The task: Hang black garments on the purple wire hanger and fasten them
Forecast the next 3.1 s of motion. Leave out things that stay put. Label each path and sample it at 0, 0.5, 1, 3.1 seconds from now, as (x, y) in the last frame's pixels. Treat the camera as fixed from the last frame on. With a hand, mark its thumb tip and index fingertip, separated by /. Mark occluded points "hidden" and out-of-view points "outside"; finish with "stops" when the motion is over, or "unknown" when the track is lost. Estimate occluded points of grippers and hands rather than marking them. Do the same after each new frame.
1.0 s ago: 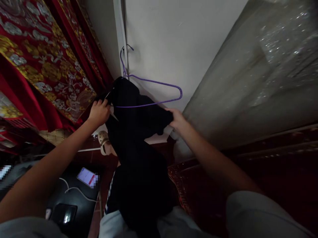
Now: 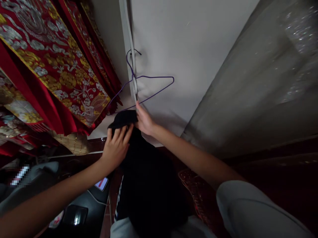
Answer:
black shirt: (145, 165) (145, 175) (144, 157) (151, 107)
left hand: (127, 142)/(133, 125) (129, 125)/(143, 131) (120, 143)/(114, 141) (110, 92)/(112, 90)
right hand: (133, 102)/(117, 116) (143, 156)/(136, 153) (149, 96)/(145, 92) (191, 58)/(171, 59)

